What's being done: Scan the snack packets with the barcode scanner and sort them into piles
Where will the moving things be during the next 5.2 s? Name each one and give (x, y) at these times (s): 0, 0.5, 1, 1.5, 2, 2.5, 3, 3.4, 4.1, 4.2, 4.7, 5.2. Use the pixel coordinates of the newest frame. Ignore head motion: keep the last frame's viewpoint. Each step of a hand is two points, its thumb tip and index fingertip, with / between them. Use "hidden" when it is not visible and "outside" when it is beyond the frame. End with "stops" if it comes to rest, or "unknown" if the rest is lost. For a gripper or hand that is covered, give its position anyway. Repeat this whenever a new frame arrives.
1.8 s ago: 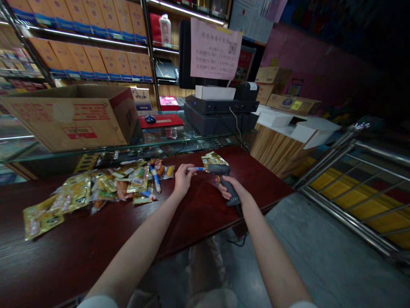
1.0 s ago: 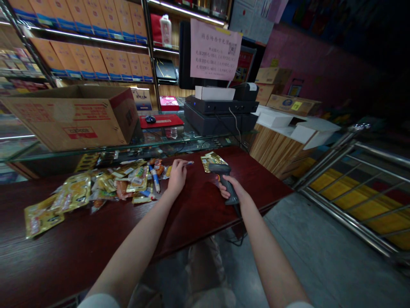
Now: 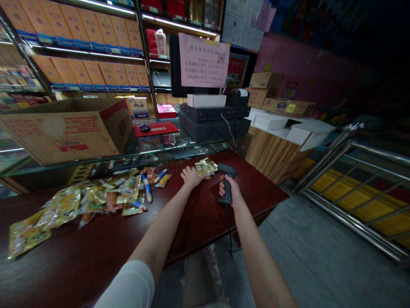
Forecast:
black barcode scanner: (227, 181) (223, 182) (222, 184) (223, 185) (225, 184) (229, 181) (226, 183) (220, 187) (231, 181) stops
long gold snack packet: (203, 169) (193, 170) (197, 172) (189, 171) (163, 178) stops
small green and orange snack packet: hidden hidden hidden hidden (207, 172) (207, 172) (199, 167) (185, 169) (159, 170) hidden hidden hidden
left hand: (205, 174)/(195, 169) (192, 177)/(190, 173) (193, 179)/(193, 173) (185, 180)/(184, 166) (183, 179)/(173, 176) (210, 174)/(198, 171) (199, 170)/(195, 169) (186, 170)/(181, 173) (170, 174)/(169, 172) (161, 175)/(159, 172) (207, 167)/(196, 167) (208, 170)/(202, 167)
right hand: (224, 175)/(222, 178) (220, 177)/(216, 180) (217, 181)/(215, 182) (218, 181)/(216, 182) (220, 179)/(219, 180) (226, 175)/(224, 177) (222, 177)/(220, 179) (215, 183)/(211, 185) (227, 175)/(225, 177) (230, 174)/(228, 177) (230, 174)/(228, 177) (226, 174)/(225, 177)

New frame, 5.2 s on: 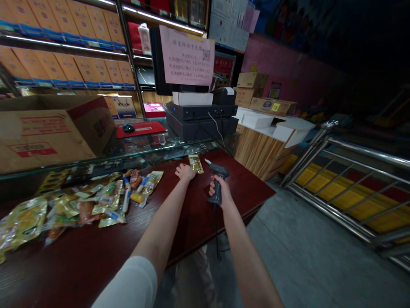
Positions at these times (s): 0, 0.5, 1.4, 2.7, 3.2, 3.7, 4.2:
black barcode scanner: (218, 181) (215, 182) (217, 176) (188, 177) (182, 186) stops
small gold snack packet: (195, 163) (191, 163) (150, 174) hidden hidden hidden hidden
blue-label sausage stick: (209, 163) (209, 163) (209, 163) (149, 188) (138, 178) (141, 179) hidden
left hand: (197, 171)/(191, 168) (189, 172)/(188, 167) (153, 180)/(153, 174) (152, 186)/(156, 185) (149, 179)/(150, 183) (155, 182)/(149, 184) (125, 187)/(127, 185)
right hand: (214, 175)/(213, 177) (211, 177)/(209, 178) (212, 171)/(211, 172) (184, 174)/(182, 176) (177, 184)/(175, 186) (175, 188)/(175, 190) (178, 185)/(175, 187)

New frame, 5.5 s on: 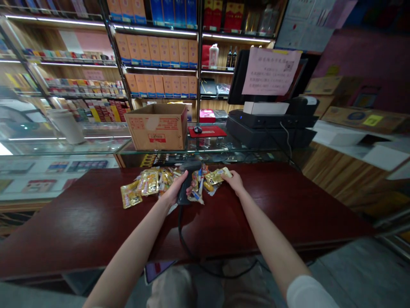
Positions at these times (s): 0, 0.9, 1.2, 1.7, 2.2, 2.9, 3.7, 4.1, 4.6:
black barcode scanner: (186, 179) (201, 182) (201, 181) (190, 177) (193, 178) (199, 181) (205, 186) (192, 178) (192, 178)
long gold snack packet: (219, 175) (225, 168) (225, 168) (248, 176) (275, 180) stops
small green and orange snack packet: hidden hidden hidden hidden (219, 175) (227, 174) (228, 172) (241, 176) (257, 180)
left hand: (188, 171)/(193, 181) (203, 172)/(208, 181) (202, 172)/(208, 181) (189, 165)/(197, 174) unknown
right hand: (221, 174)/(226, 174) (223, 172)/(224, 164) (224, 172)/(226, 163) (251, 176)/(252, 172) (219, 179)/(221, 169) (229, 169)/(230, 168) (227, 169)/(232, 167) (242, 175)/(248, 166) (229, 182)/(232, 172)

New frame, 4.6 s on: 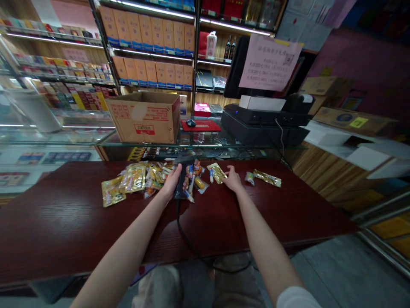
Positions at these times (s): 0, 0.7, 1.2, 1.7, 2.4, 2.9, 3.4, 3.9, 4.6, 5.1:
black barcode scanner: (182, 175) (188, 177) (185, 176) (182, 177) (182, 178) (185, 177) (189, 178) (190, 177) (192, 180) (176, 174)
blue-label sausage stick: (211, 175) (211, 175) (211, 175) (211, 175) (210, 174) (210, 166) (212, 166) (215, 166) (217, 167) (239, 170)
small gold snack packet: (218, 173) (214, 165) (239, 172) (248, 175) stops
left hand: (183, 162)/(187, 170) (190, 166)/(195, 180) (187, 164)/(192, 177) (184, 162)/(189, 172) (183, 161)/(188, 170) (186, 163)/(193, 179) (190, 166)/(196, 180) (191, 166)/(198, 179) (195, 170)/(199, 183) (177, 160)/(184, 171)
right hand: (222, 178)/(225, 169) (213, 177)/(212, 171) (235, 174)/(242, 169) (230, 174)/(233, 169) (218, 178)/(219, 177) (216, 168)/(218, 170) (216, 169)/(217, 170) (223, 161)/(225, 169) (222, 161)/(222, 170) (240, 174)/(239, 169)

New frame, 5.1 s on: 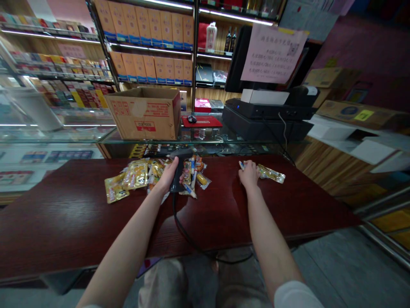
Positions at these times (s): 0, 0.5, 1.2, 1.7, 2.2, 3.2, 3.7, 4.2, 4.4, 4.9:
black barcode scanner: (177, 170) (175, 169) (179, 169) (189, 173) (188, 172) (191, 173) (191, 173) (191, 173) (184, 171) (176, 172)
blue-label sausage stick: (242, 165) (212, 160) stops
small yellow snack in clear wrapper: (202, 180) (202, 180) (218, 163) (218, 159) (219, 158) (214, 164) (210, 168) (211, 169) (227, 164) (252, 167)
left hand: (179, 156)/(186, 167) (175, 153)/(180, 164) (180, 156)/(185, 165) (191, 162)/(196, 177) (189, 161)/(195, 175) (190, 162)/(199, 177) (191, 163)/(199, 175) (190, 162)/(196, 178) (184, 157)/(192, 172) (177, 155)/(186, 166)
right hand: (241, 169)/(241, 165) (222, 168)/(224, 166) (218, 164)/(224, 166) (219, 165)/(221, 158) (225, 162)/(223, 164) (217, 167)/(214, 169) (215, 168)/(211, 171) (217, 168)/(213, 169) (233, 164)/(229, 164) (231, 168)/(234, 169)

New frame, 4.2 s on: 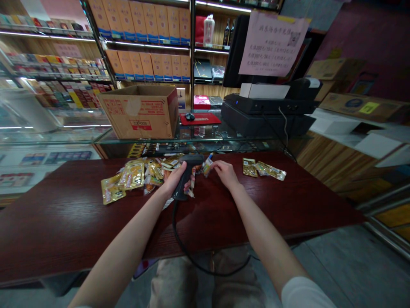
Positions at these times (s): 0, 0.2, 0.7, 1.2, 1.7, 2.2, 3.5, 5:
black barcode scanner: (187, 172) (180, 170) (172, 171) (175, 172) (178, 172) (187, 173) (190, 177) hidden
small yellow snack in clear wrapper: (208, 168) (225, 162) (251, 164) stops
left hand: (186, 161)/(193, 177) (179, 156)/(189, 171) (173, 154)/(183, 165) unknown
right hand: (215, 166)/(211, 168) (231, 162)/(227, 162) (230, 166)/(234, 166) (204, 163)/(207, 162) (225, 158)/(227, 160) (218, 157)/(220, 162) (211, 163)/(216, 164) (231, 165)/(231, 162)

